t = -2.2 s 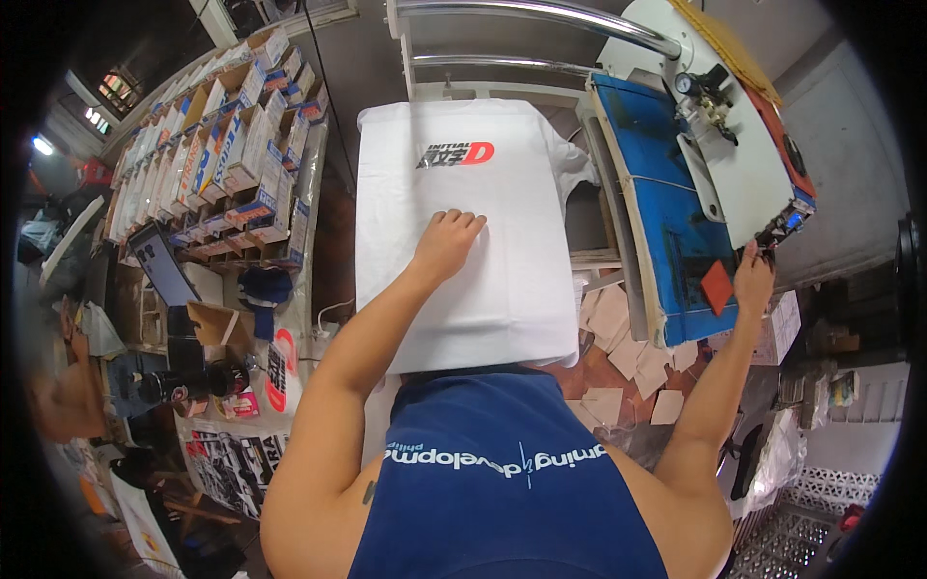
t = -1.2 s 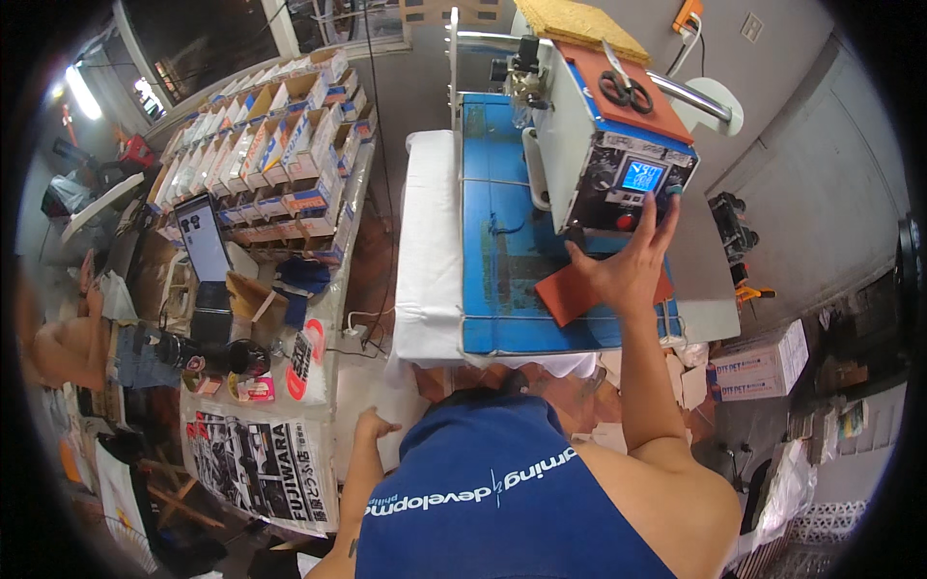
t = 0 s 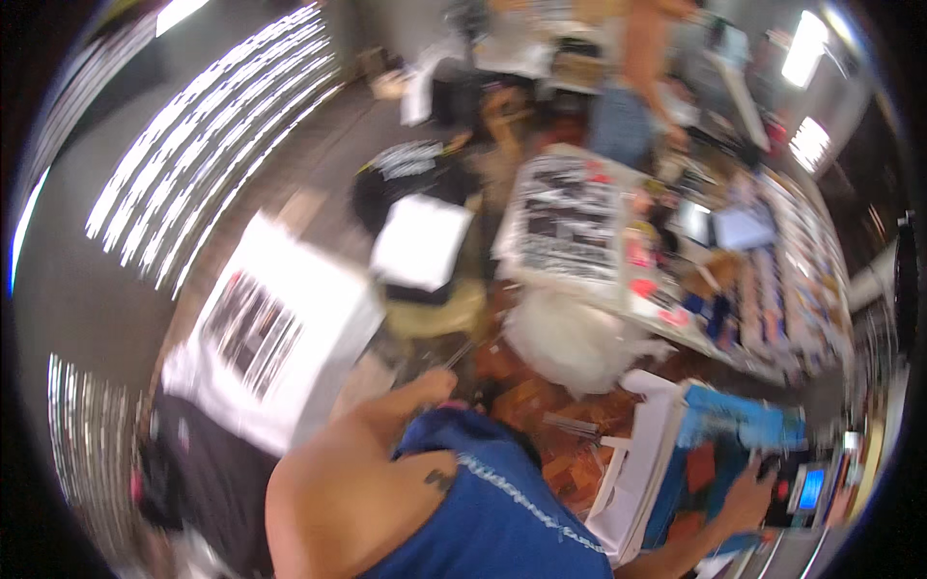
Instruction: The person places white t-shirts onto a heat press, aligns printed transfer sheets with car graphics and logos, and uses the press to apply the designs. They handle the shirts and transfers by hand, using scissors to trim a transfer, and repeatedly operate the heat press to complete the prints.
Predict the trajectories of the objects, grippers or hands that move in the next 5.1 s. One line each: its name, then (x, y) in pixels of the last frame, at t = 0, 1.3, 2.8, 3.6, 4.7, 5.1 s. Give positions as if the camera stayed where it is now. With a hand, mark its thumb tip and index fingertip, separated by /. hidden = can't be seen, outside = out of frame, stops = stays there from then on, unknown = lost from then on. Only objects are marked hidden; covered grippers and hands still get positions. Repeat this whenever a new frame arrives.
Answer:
clear transfer film sheet: (253, 330) (251, 323) (262, 323) (248, 328) (206, 398) (199, 356)
left hand: (446, 393)/(446, 393) (320, 322)/(305, 312) (257, 338)/(254, 337) (212, 359)/(208, 359) (180, 470)/(181, 477) (256, 363)/(262, 351)
right hand: (757, 457)/(772, 468) (773, 456)/(788, 469) (470, 346)/(470, 325) (338, 342)/(334, 319) (340, 340)/(335, 316) (328, 333)/(335, 324)

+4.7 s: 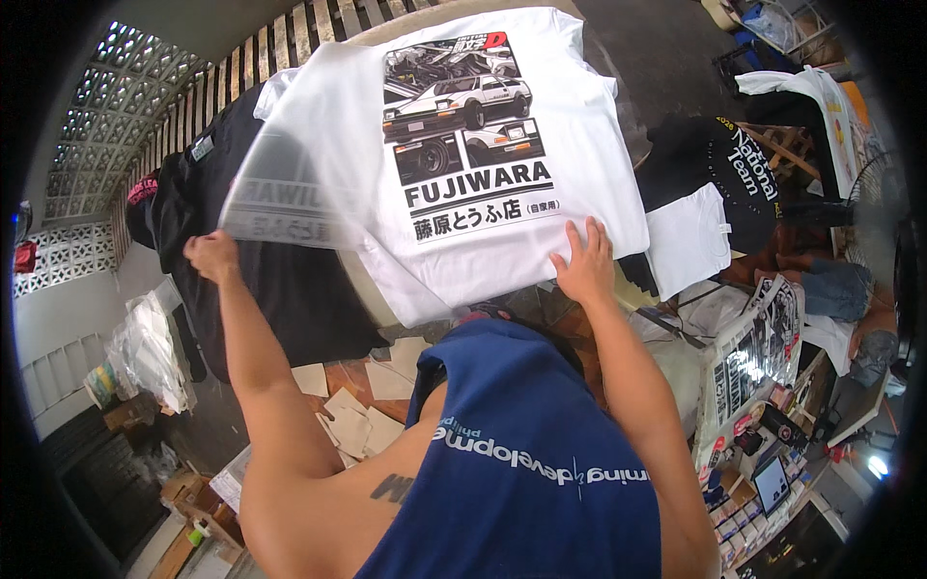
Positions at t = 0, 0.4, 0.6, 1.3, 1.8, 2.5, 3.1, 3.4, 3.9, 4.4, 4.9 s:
white t-shirt with small red and black logo: (622, 524) (622, 524) (622, 524) (622, 524) (622, 524) (622, 524) (622, 524) (616, 565) (609, 560) outside outside
clear transfer film sheet: (307, 159) (372, 175) (586, 309) (655, 401) (662, 407) (662, 407) (662, 407) hidden hidden hidden hidden
left hand: (209, 235)/(206, 239) (474, 260)/(492, 245) (578, 392)/(581, 388) (555, 357)/(549, 345) (585, 301)/(580, 297) (564, 348)/(567, 343) (592, 391)/(593, 378) (636, 469)/(645, 472) (655, 449)/(652, 441) (702, 484)/(705, 471) outside
right hand: (555, 256)/(571, 224) (574, 275)/(574, 248) (589, 337)/(595, 311) (642, 397)/(632, 397) outside outside outside outside outside (524, 553)/(515, 549) outside

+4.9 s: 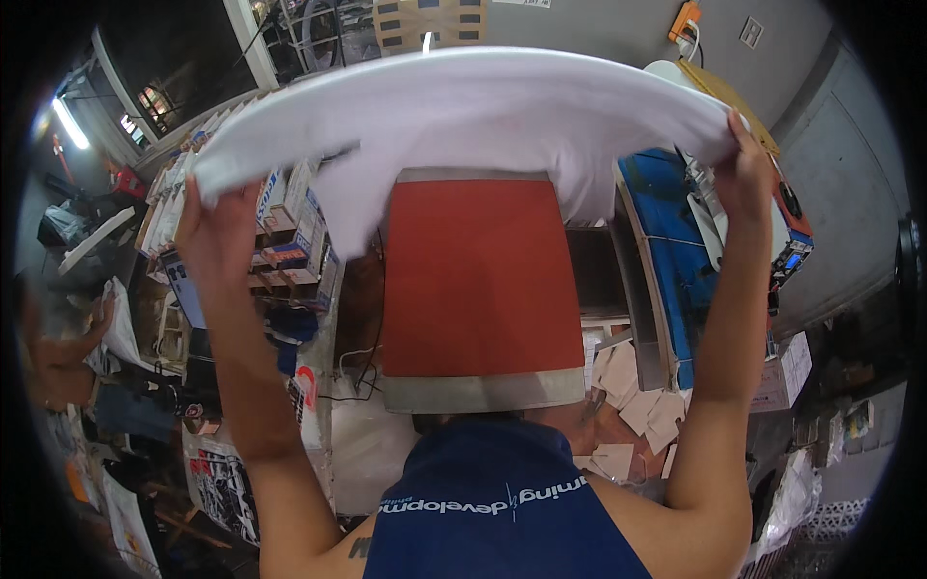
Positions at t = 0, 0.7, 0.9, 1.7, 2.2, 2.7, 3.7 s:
white t-shirt with small red and black logo: (471, 109) (484, 282) (481, 280) (498, 246) (512, 258) (527, 260) (509, 251)
left hand: (189, 191)/(215, 158) (380, 224)/(381, 220) (389, 204)/(386, 205) (469, 171)/(472, 161) (540, 175)/(547, 174) (558, 174)/(562, 169) (430, 314)/(423, 304)
right hand: (731, 110)/(717, 103) (568, 215)/(568, 217) (555, 210)/(550, 219) (579, 229)/(585, 241) (582, 323)/(570, 324) (606, 319)/(600, 318) (600, 306)/(598, 309)

